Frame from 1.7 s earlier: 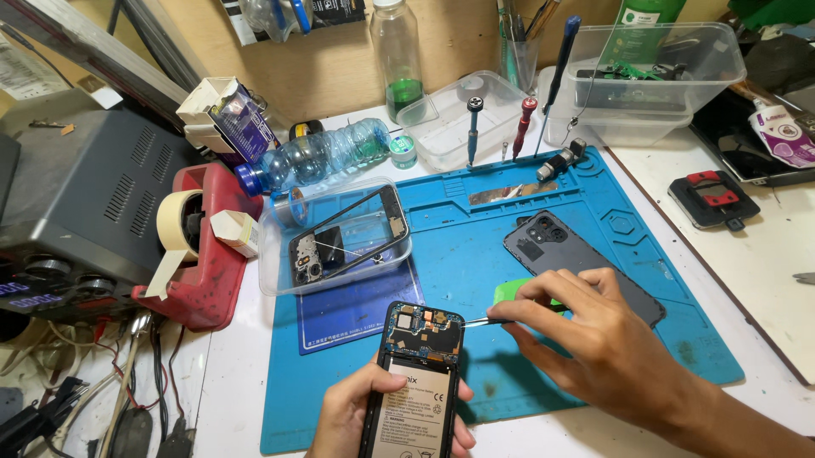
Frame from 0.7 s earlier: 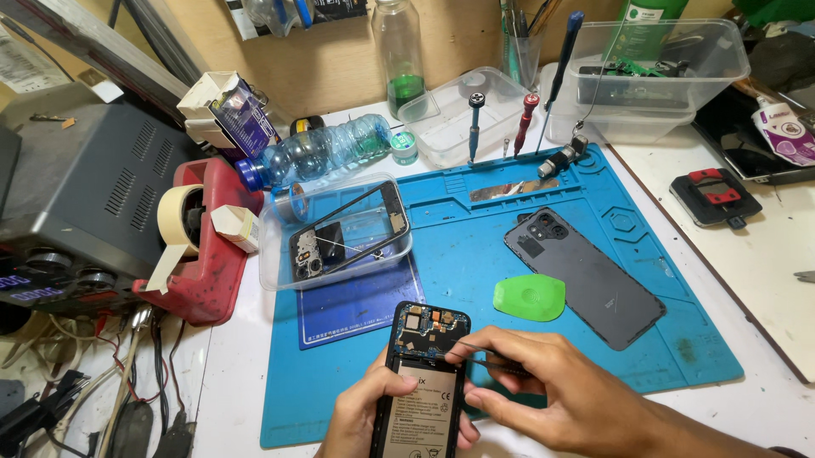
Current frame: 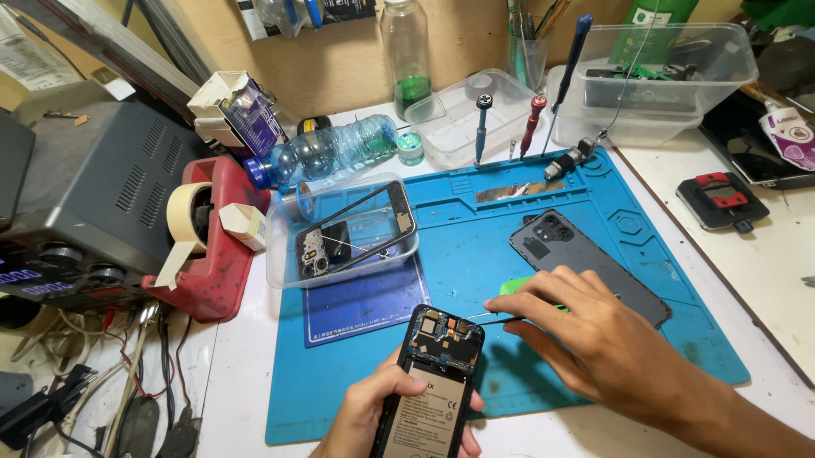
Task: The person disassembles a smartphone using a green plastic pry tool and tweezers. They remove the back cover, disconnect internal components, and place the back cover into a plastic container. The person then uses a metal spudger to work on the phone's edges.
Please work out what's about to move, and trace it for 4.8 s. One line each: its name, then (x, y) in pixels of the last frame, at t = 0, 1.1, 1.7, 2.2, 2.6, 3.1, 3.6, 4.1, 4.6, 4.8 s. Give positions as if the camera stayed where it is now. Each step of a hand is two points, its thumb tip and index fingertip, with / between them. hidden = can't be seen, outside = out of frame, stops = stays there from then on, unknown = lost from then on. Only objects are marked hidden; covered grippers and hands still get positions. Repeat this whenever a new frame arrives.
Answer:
opened black Infinix smartphone: (429, 403) (425, 391) (460, 353) (467, 369) (468, 371) (470, 371) stops
dark metal tweezers: (512, 316) (608, 240) (616, 247) (624, 254) (631, 260) stops
flat metal spudger blade: (521, 192) (521, 192) (507, 193) (511, 169) (527, 270) (530, 317) (528, 331) (480, 384) (494, 376) (482, 383)
phone motherboard: (446, 340) (438, 333) (480, 285) (480, 308) (476, 309) stops
left hand: (424, 383)/(462, 349) (415, 373)/(457, 345) (445, 272)/(516, 320) (433, 293)/(523, 372) (433, 298)/(519, 368) (426, 304)/(513, 359) (437, 302)/(516, 363) (439, 307)/(490, 338) (445, 310)/(513, 360) (435, 309)/(495, 334)
right hand: (517, 333)/(489, 306) (601, 242)/(602, 220) (503, 190)/(488, 177) (503, 178)/(501, 169) (521, 293)/(532, 290) (511, 337)/(526, 323) (493, 344)/(502, 330) (485, 384)/(486, 380) (476, 370)/(498, 377) (483, 383)/(483, 373)

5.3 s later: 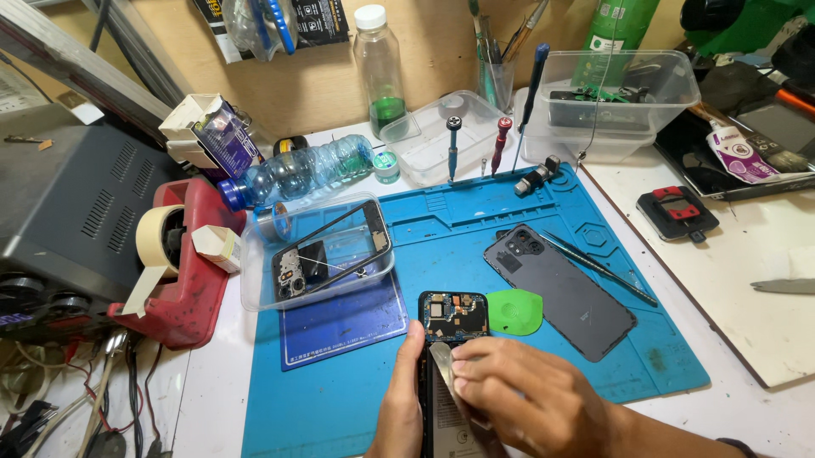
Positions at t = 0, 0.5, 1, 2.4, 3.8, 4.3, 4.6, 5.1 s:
opened black Infinix smartphone: (456, 389) (455, 397) (454, 408) (456, 410) (459, 407) (454, 402) stops
flat metal spudger blade: (462, 396) (649, 225) (562, 308) (552, 351) (525, 382) (474, 412) (463, 413) (462, 413)
phone motherboard: (455, 318) (456, 330) (452, 343) (451, 347) (453, 343) (449, 338) stops
left hand: (418, 324)/(463, 358) (412, 331)/(492, 331) (471, 365)/(482, 344) (471, 371)/(484, 350) (419, 326)/(493, 330) (409, 326)/(491, 351) (407, 323)/(487, 365) (409, 322)/(478, 356)
right hand: (467, 405)/(461, 388) (590, 239)/(590, 240) (517, 339)/(518, 326) (510, 376)/(517, 354) (476, 380)/(491, 378) (489, 424)/(473, 394) (480, 427)/(463, 405) (480, 427)/(465, 405)

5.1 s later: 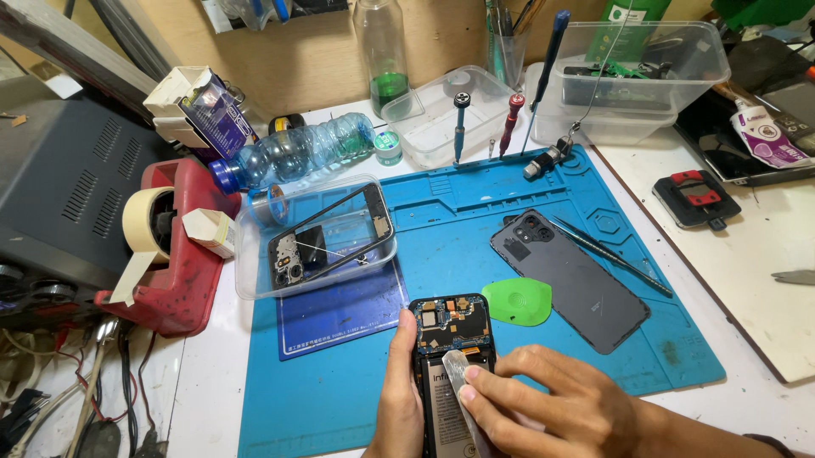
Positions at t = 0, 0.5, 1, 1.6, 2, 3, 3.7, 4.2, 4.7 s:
opened black Infinix smartphone: (457, 392) (457, 391) (461, 396) (455, 393) (454, 396) (455, 398) (453, 393) (430, 395) (466, 408)
flat metal spudger blade: (467, 406) (466, 407) (575, 372) (538, 269) (537, 259) (505, 303) (494, 293) stops
phone motherboard: (451, 324) (450, 324) (454, 328) (450, 325) (449, 327) (451, 330) (448, 325) (439, 333) (480, 352)
left hand: (412, 309)/(483, 346) (405, 310)/(483, 355) (414, 310)/(503, 331) (400, 309)/(498, 343) (401, 311)/(495, 345) (401, 318)/(495, 343) (401, 320)/(489, 339) (447, 380)/(468, 306) (456, 322)/(511, 417)
right hand: (487, 421)/(470, 397) (480, 420)/(465, 398) (526, 367)/(511, 367) (544, 282)/(540, 280) (547, 268)/(547, 273) (516, 328)/(501, 298) (518, 319)/(509, 301) (493, 349)/(472, 329) (468, 377)/(469, 352)

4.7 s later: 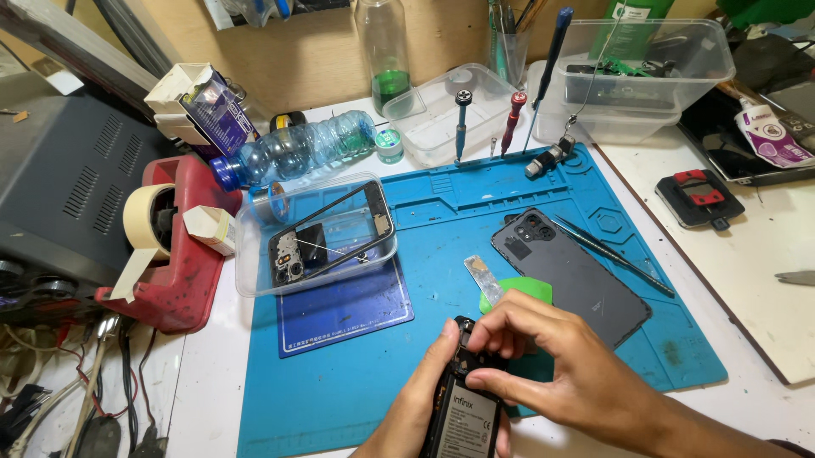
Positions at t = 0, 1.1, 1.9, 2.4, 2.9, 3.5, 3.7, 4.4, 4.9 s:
opened black Infinix smartphone: (467, 408) (470, 412) (474, 408) (477, 409) (479, 408) (481, 407) stops
phone motherboard: (481, 352) (484, 354) (476, 355) (481, 360) (479, 356) (480, 355) (481, 358) (484, 356) (478, 332)
left hand: (458, 322)/(512, 418) (458, 323)/(509, 418) (452, 326)/(484, 352) (450, 324)/(500, 347) (453, 323)/(505, 359) (455, 323)/(501, 364) (452, 322)/(504, 355) (456, 317)/(513, 324) (445, 315)/(520, 391)
right hand: (469, 377)/(471, 352) (471, 373)/(478, 343) (472, 369)/(468, 346) (476, 368)/(478, 359) (480, 366)/(500, 367) (480, 363)/(509, 375) (477, 364)/(494, 363) (476, 360)/(505, 366) (496, 344)/(506, 338)

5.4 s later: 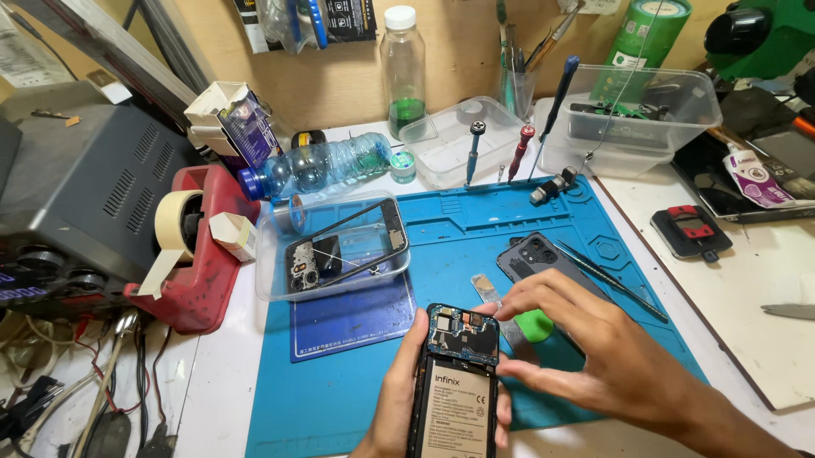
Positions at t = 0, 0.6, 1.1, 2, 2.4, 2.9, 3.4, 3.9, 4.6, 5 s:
opened black Infinix smartphone: (457, 396) (472, 405) (457, 395) (407, 370) (410, 381) (428, 395) (436, 406) (463, 412) (441, 398) (423, 383)
phone motherboard: (463, 336) (481, 344) (459, 328) (417, 299) (426, 300) (470, 286) (514, 255) (381, 227) (307, 264) (307, 264)
left hand: (423, 312)/(505, 362) (441, 323)/(510, 384) (408, 321)/(468, 291) (381, 307)/(407, 257) (376, 304)/(419, 262) (418, 314)/(472, 299) (419, 317)/(494, 308) (445, 322)/(513, 328) (397, 312)/(474, 294) (354, 305)/(439, 279)
right hand: (504, 371)/(498, 321) (477, 372)/(470, 344) (474, 355)/(473, 293) (416, 336)/(423, 273) (420, 330)/(423, 273) (457, 279)/(475, 275) (505, 229)/(512, 244) (350, 259)/(365, 229) (480, 244)/(480, 244) (499, 342)/(484, 319)

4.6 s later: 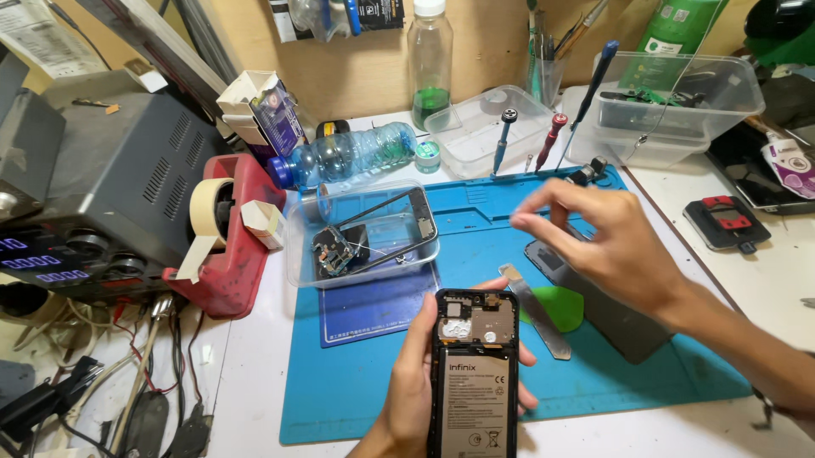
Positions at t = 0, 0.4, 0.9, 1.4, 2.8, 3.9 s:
opened black Infinix smartphone: (476, 382) (460, 366) (455, 369) (474, 387) (482, 295) (480, 339)
left hand: (432, 296)/(507, 281) (392, 288)/(473, 265) (383, 286)/(474, 265) (411, 307)/(503, 284) (411, 236)/(513, 262) (480, 279)/(510, 279)
right hand: (517, 230)/(516, 230) (535, 328)/(520, 304) (531, 343)/(526, 321) (522, 387)/(520, 360) (526, 334)/(512, 344) (688, 203)/(665, 201)

